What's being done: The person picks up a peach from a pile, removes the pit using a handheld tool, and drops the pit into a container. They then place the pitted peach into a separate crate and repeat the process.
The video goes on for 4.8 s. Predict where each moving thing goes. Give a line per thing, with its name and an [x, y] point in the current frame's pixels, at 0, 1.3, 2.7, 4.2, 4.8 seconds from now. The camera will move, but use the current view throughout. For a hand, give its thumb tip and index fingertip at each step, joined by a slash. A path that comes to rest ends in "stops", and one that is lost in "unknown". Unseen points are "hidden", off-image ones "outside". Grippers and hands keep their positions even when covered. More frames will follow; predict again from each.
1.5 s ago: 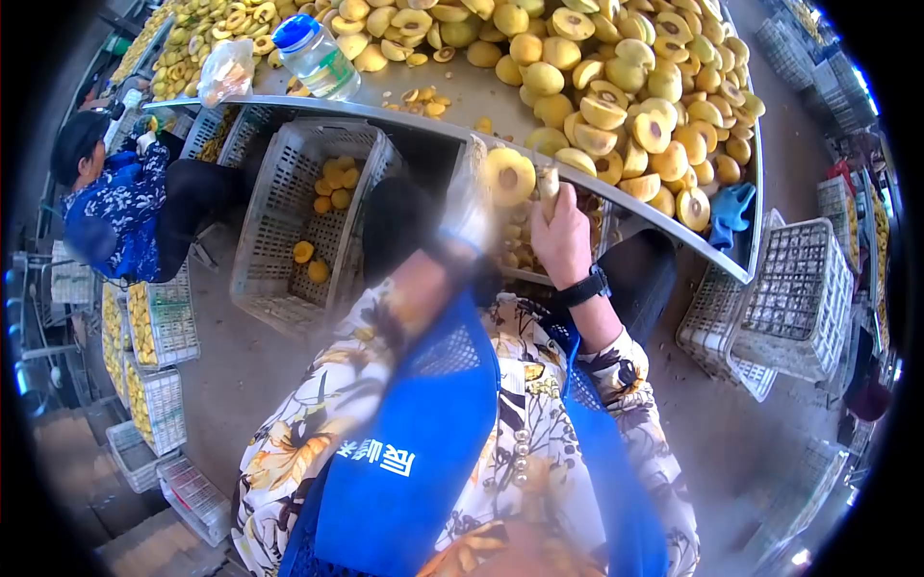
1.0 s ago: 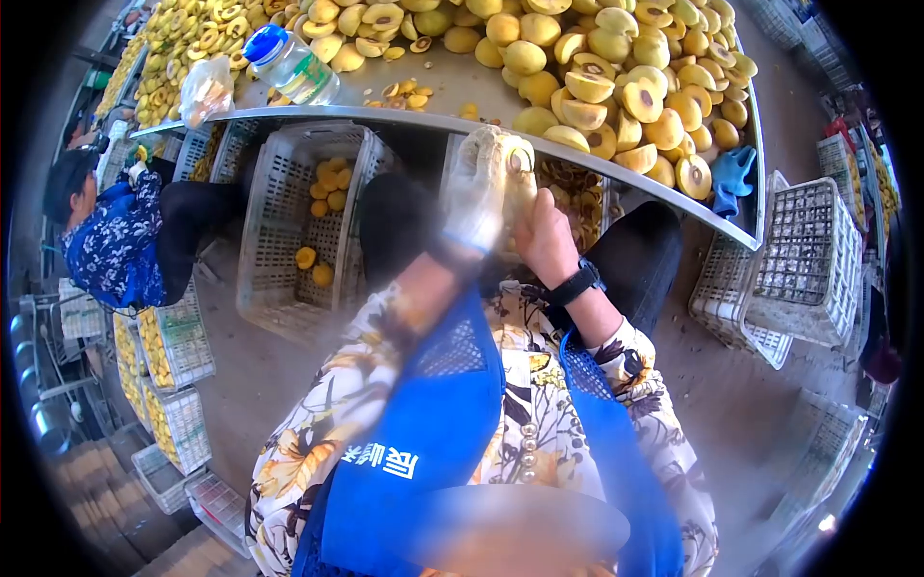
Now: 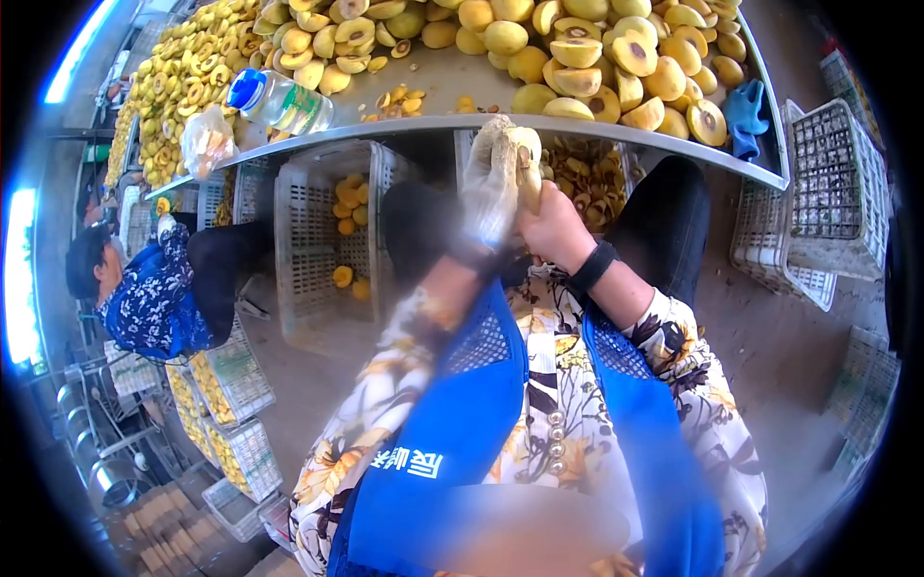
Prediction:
wooden-handled pitting knife: [530, 179] [528, 148] [506, 189] [540, 190] [625, 166]
yellow peach half: [521, 149] [502, 140] [499, 157] hidden hidden
left hand: [501, 138]/[510, 129] [467, 135]/[494, 121] [480, 130]/[498, 133] [333, 180]/[333, 182] [589, 78]/[566, 33]
right hand: [517, 206]/[526, 205] [513, 160]/[519, 156] [492, 218]/[493, 215] [533, 207]/[539, 211] [594, 180]/[597, 167]

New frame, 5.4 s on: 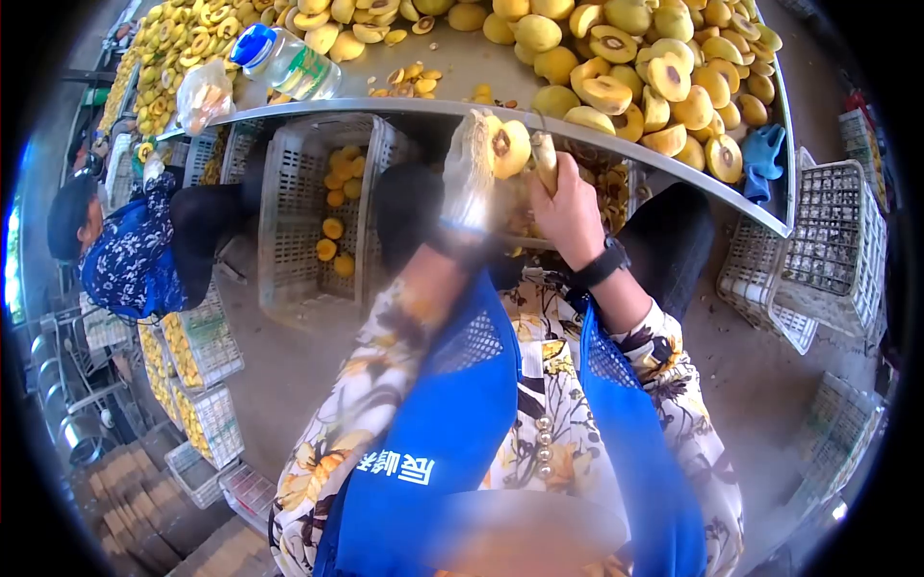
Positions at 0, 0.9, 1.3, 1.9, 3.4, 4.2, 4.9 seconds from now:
wooden-handled pitting knife: [544, 156] [524, 182] [525, 187] [532, 173] [524, 202] [534, 188] [563, 190]
yellow peach half: [505, 147] [519, 156] [523, 161] [524, 145] [535, 178] [490, 152] hidden
left hand: [478, 122]/[501, 116] [508, 129]/[517, 122] [511, 130]/[521, 126] [505, 134]/[514, 116] [522, 138]/[538, 151] [459, 125]/[493, 131] [596, 104]/[566, 75]
right hand: [530, 177]/[549, 167] [515, 208]/[529, 201] [514, 214]/[527, 205] [524, 205]/[541, 198] [507, 240]/[510, 229] [519, 210]/[526, 196] [553, 206]/[562, 203]

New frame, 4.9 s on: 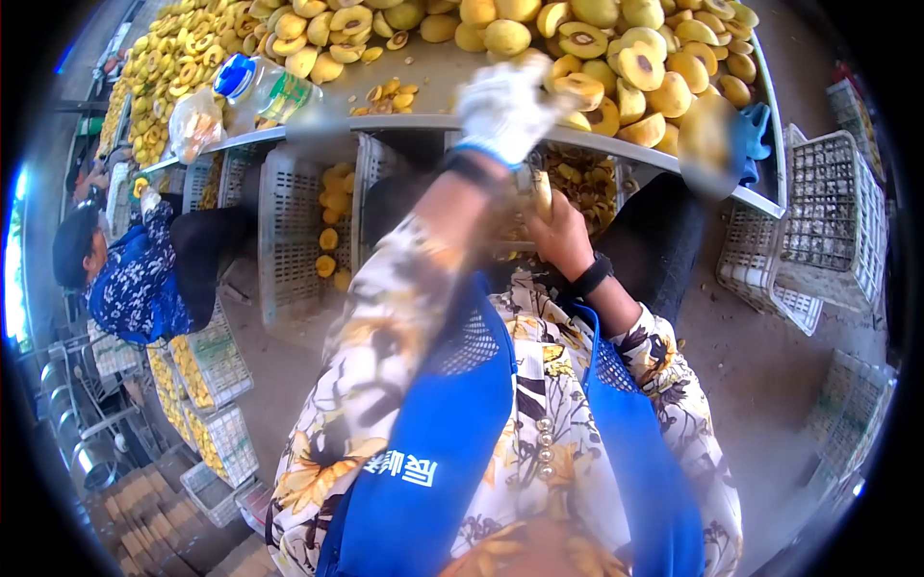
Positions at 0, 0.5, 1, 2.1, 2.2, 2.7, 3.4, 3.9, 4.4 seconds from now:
wooden-handled pitting knife: [541, 192] [622, 146] [564, 174] [532, 190] [532, 191] [520, 197] [519, 198] [517, 206] [511, 205]
yellow peach half: [579, 91] [573, 148] [519, 180] [524, 164] [522, 164] [513, 172] [513, 171] [513, 176] [506, 176]
left hand: [563, 103]/[532, 77] [569, 168]/[578, 103] [487, 158]/[515, 154] [507, 154]/[512, 139] [506, 153]/[512, 139] [494, 148]/[505, 145] [505, 147]/[511, 148] [511, 148]/[516, 154] [489, 142]/[506, 152]
right hand: [532, 209]/[542, 204] [603, 158]/[593, 146] [543, 201]/[565, 180] [526, 222]/[540, 216] [524, 221]/[540, 214] [523, 229]/[534, 220] [513, 228]/[525, 213] [502, 234]/[513, 220] [501, 241]/[500, 231]

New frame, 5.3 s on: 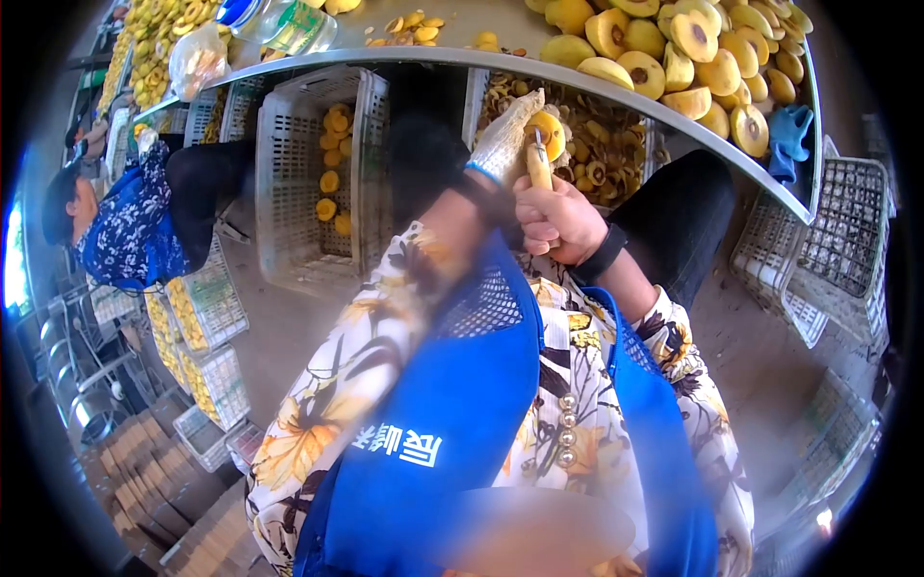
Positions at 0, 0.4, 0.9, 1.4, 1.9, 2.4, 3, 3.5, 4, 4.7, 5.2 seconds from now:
wooden-handled pitting knife: [539, 163] [527, 167] [513, 166] [509, 161] [550, 128] [525, 132] [574, 150] [630, 144] [568, 81] [533, 140] [518, 151]
yellow peach half: [544, 137] [540, 136] [525, 133] [523, 133] [485, 136] [506, 128] hidden hidden hidden hidden hidden
yellow peach half: [605, 74] [605, 74] [605, 74] [605, 74] [605, 74] [605, 74] [599, 57] [593, 41] [530, 84] [525, 99] [528, 107]
left hand: [539, 94]/[553, 113] [542, 100]/[544, 115] [512, 99]/[520, 110] [506, 100]/[519, 107] [462, 111]/[483, 110] [485, 117]/[502, 122] [602, 81]/[582, 56] [587, 20]/[589, 19] [473, 52]/[520, 52] [496, 58]/[522, 69] [499, 66]/[512, 73]
right hand: [522, 196]/[522, 188] [520, 194]/[514, 188] [499, 200]/[501, 194] [500, 189]/[498, 181] [527, 149]/[539, 142] [517, 148]/[536, 144] [551, 161]/[570, 148] [593, 152]/[609, 138] [542, 102]/[568, 98] [526, 165]/[546, 159] [503, 183]/[500, 181]

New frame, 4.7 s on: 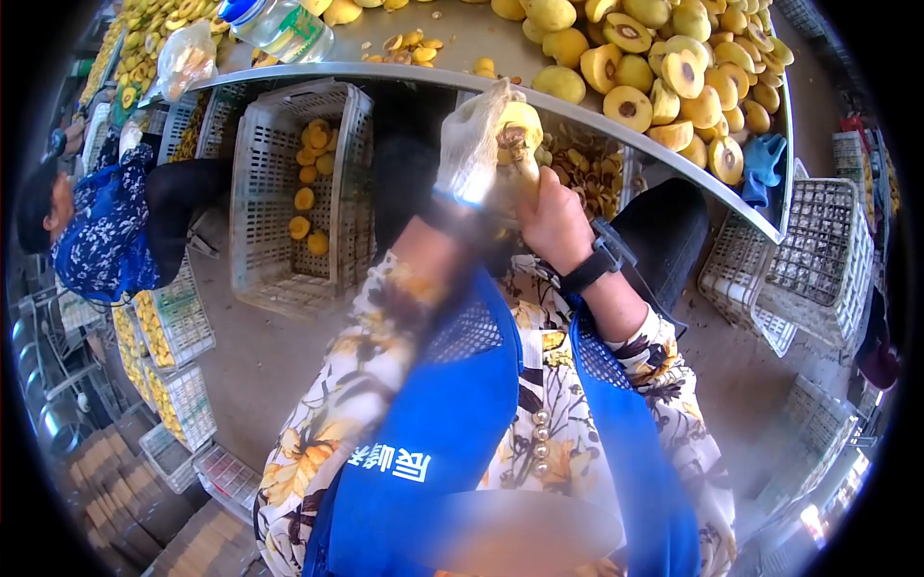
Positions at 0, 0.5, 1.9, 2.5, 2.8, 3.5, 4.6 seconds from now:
wooden-handled pitting knife: [525, 169] [512, 180] [571, 159] [546, 158] [534, 180] [525, 188] [518, 194]
greenish-yellow peach half: [559, 85] [559, 85] [509, 79] [530, 133] [518, 155] [528, 155] [521, 162]
left hand: [501, 87]/[522, 100] [501, 95]/[510, 102] [483, 41]/[512, 59] [503, 106]/[529, 105] [520, 117]/[535, 132] [530, 123]/[534, 126] [521, 127]/[524, 131]
right hand: [518, 193]/[536, 188] [496, 210]/[493, 209] [551, 174]/[569, 160] [536, 186]/[554, 182] [534, 206]/[547, 200] [506, 221]/[506, 215] [503, 220]/[503, 222]

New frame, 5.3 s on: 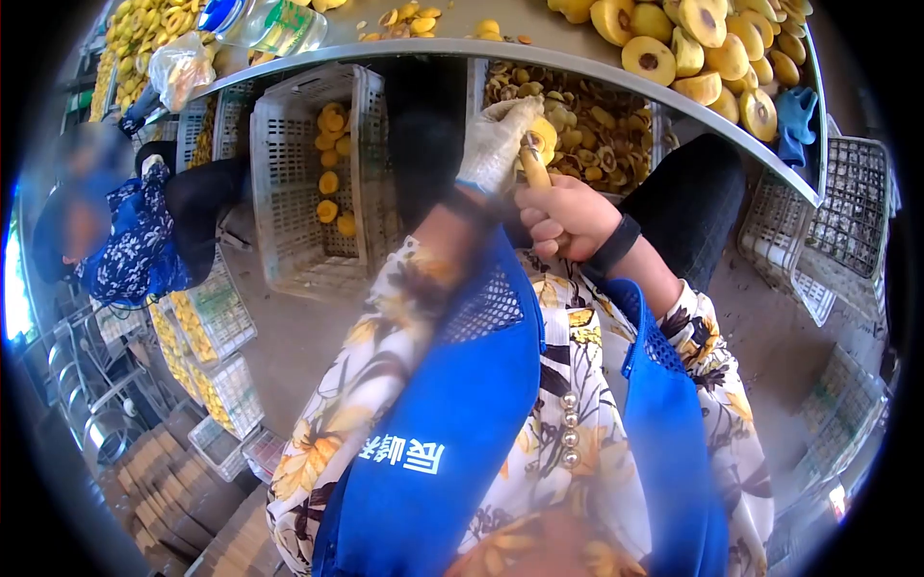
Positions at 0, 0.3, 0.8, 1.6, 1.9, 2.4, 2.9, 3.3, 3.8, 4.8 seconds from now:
wooden-handled pitting knife: [534, 169] [524, 170] [523, 136] [550, 105] [517, 125] [568, 157] [607, 184] [624, 161] [692, 103] [562, 106]
greenish-yellow peach half: [539, 141] [530, 141] [467, 123] [518, 121] [486, 145] hidden hidden hidden hidden hidden
yellow peach half: [614, 19] [614, 19] [614, 19] [614, 19] [614, 19] [614, 19] [614, 19] [612, 20] [611, 23] [542, 79]
left hand: [534, 103]/[540, 107] [504, 101]/[529, 115] [435, 89]/[468, 97] [517, 111]/[511, 109] [451, 115]/[472, 115] [532, 128]/[517, 82] [596, 93]/[570, 56] [630, 8]/outside [610, 19]/[592, 14] [504, 53]/[512, 40]
right hand: [521, 197]/[526, 195] [510, 207]/[513, 204] [511, 166]/[527, 150] [536, 130]/[552, 130] [525, 145]/[538, 139] [554, 158]/[566, 154] [623, 199]/[622, 192] [632, 179]/[639, 175] [664, 113]/[688, 94] [561, 143]/[579, 134]

